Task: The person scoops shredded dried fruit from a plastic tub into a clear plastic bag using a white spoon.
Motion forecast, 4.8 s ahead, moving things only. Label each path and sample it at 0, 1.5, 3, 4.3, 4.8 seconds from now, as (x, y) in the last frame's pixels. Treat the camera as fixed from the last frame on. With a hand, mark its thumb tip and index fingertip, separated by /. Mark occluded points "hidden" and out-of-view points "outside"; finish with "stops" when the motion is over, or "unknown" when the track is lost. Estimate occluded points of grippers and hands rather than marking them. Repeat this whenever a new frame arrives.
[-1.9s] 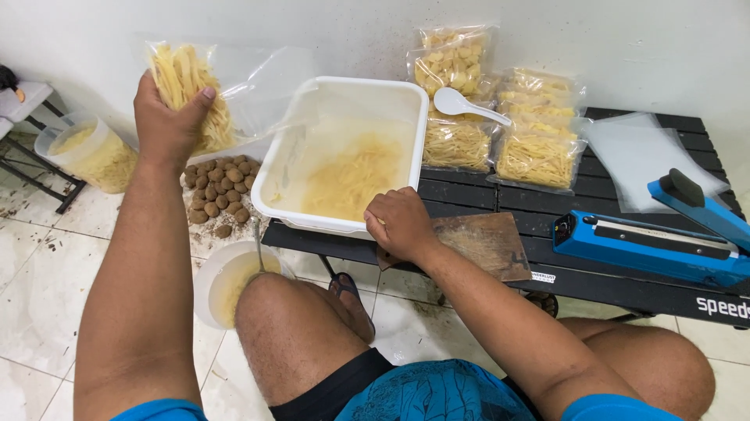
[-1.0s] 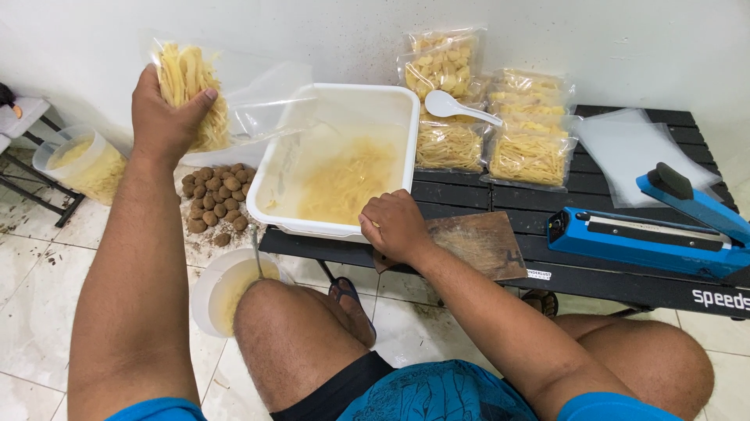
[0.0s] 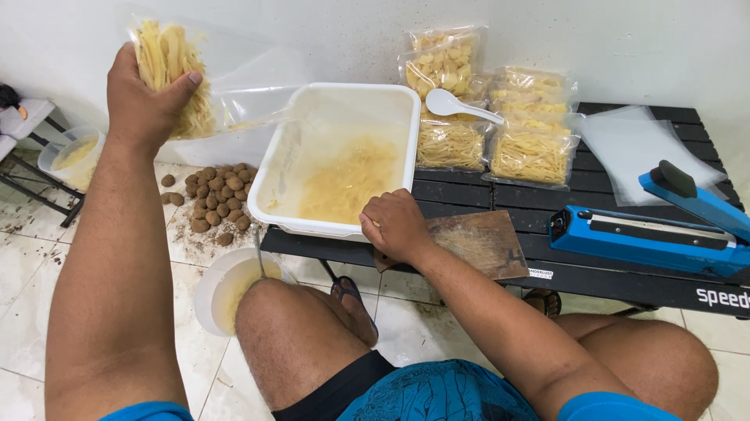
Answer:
clear plastic bag of yellow shreds: (207, 84) (254, 102) (262, 120) (458, 203) (511, 213)
left hand: (193, 78)/(160, 54) (244, 100)/(221, 75) (246, 113)/(226, 99) (434, 274)/(420, 233) (481, 301)/(465, 253)
right hand: (364, 218)/(370, 224) (290, 193)/(272, 147) (290, 194)/(296, 155) (475, 250)/(471, 240) (530, 279)/(520, 245)

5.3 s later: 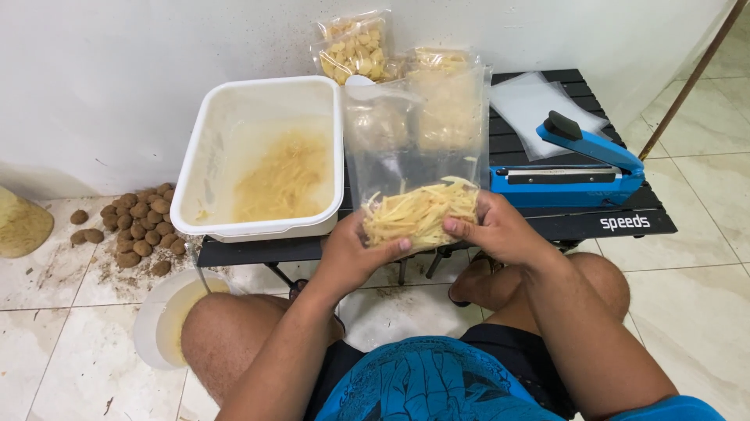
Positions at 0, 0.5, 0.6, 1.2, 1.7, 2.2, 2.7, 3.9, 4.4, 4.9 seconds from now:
clear plastic bag of yellow shreds: (417, 167) (448, 110) (451, 112) (452, 102) (358, 117) (153, 140) (141, 129) (141, 140) stops
white plastic spoon: (373, 90) (373, 90) (373, 90) (373, 90) (373, 90) (373, 90) (365, 71) (285, 161) (244, 208) (279, 128)
left hand: (407, 250)/(388, 224) (432, 150)/(420, 132) (428, 148)/(423, 132) (420, 121)/(416, 118) (319, 176)/(329, 163) (115, 173)/(141, 164) (107, 173)/(133, 155) (100, 171)/(127, 159) (95, 169)/(124, 157) (101, 175)/(131, 159)
right hand: (444, 228)/(436, 211) (470, 150)/(482, 144) (474, 152)/(483, 145) (476, 137)/(484, 129) (371, 159)/(382, 147) (357, 119)/(351, 117) (382, 82)/(382, 79) (297, 141)/(297, 147) (254, 192)/(258, 200) (297, 112)/(292, 114)

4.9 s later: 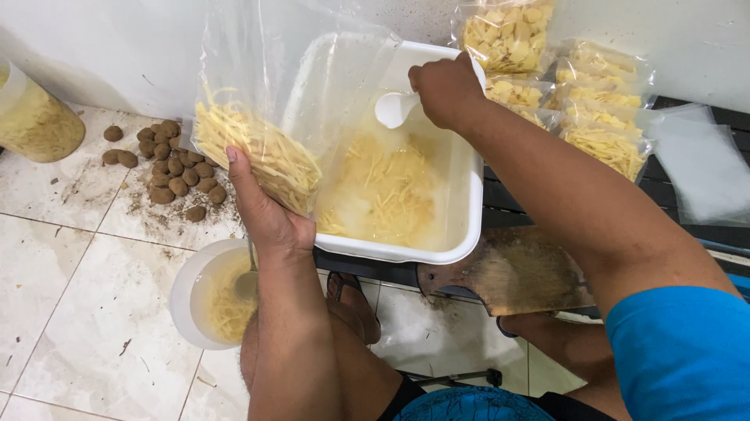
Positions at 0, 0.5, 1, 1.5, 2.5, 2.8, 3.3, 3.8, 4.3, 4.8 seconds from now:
clear plastic bag of yellow shreds: (279, 111) (275, 113) (271, 115) (266, 108) (267, 113) (271, 111) (275, 107) (279, 109) (287, 108) (318, 106)
white plastic spoon: (400, 106) (360, 152) (341, 199) (363, 175) (376, 137) (376, 135) (380, 135) (377, 140) (425, 80) outside
left hand: (232, 155)/(255, 130) (227, 146)/(251, 127) (224, 148)/(247, 128) (223, 151)/(244, 131) (226, 140)/(240, 123) (223, 144)/(243, 124) (229, 146)/(249, 128) (235, 149)/(255, 131) (244, 156)/(265, 135) (268, 147)/(283, 135)
right hand: (429, 93)/(421, 93) (374, 136)/(369, 142) (352, 191)/(347, 194) (383, 170)/(376, 173) (400, 144)/(394, 145) (402, 139)/(396, 138) (405, 139)/(399, 140) (402, 142)/(396, 144) (456, 78)/(445, 77) outside

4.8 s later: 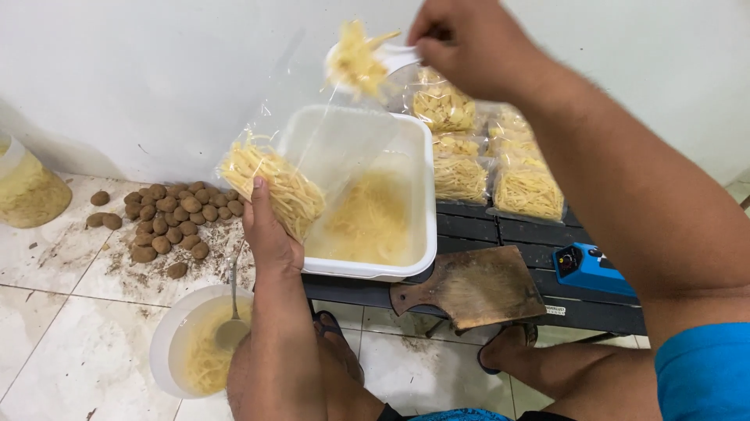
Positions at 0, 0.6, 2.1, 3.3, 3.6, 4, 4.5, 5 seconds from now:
clear plastic bag of yellow shreds: (299, 152) (302, 153) (353, 186) (230, 160) (229, 161) (237, 162) stops
white plastic spoon: (387, 57) (330, 138) (376, 148) (336, 213) (318, 230) (391, 173) (332, 229) (328, 233)
left hand: (257, 183)/(270, 176) (258, 183)/(289, 167) (303, 208)/(333, 191) (202, 208)/(231, 183) stops
right hand: (424, 46)/(414, 48) (366, 95)/(362, 95) (430, 103)/(438, 109) (352, 201)/(350, 205) (339, 208)/(334, 215) (411, 157)/(404, 158) (347, 218)/(343, 220) (350, 223)/(346, 224)

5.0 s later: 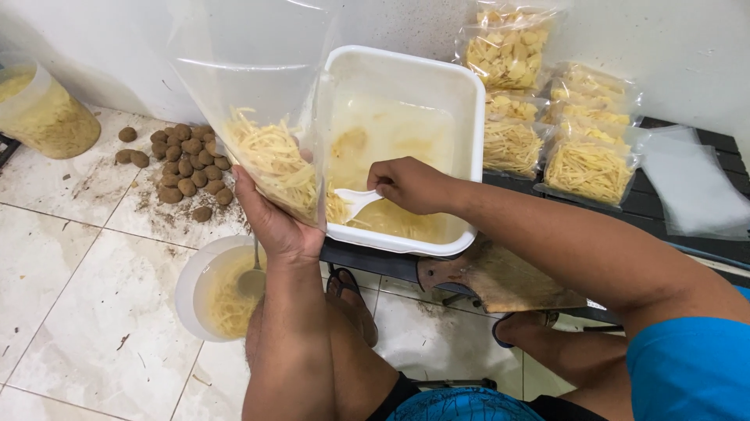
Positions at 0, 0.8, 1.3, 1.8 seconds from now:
clear plastic bag of yellow shreds: (264, 112) (233, 107) (205, 103) (209, 101)
left hand: (229, 164)/(261, 136) (224, 165)/(253, 141) (185, 159)/(220, 135) (207, 169)/(219, 127)

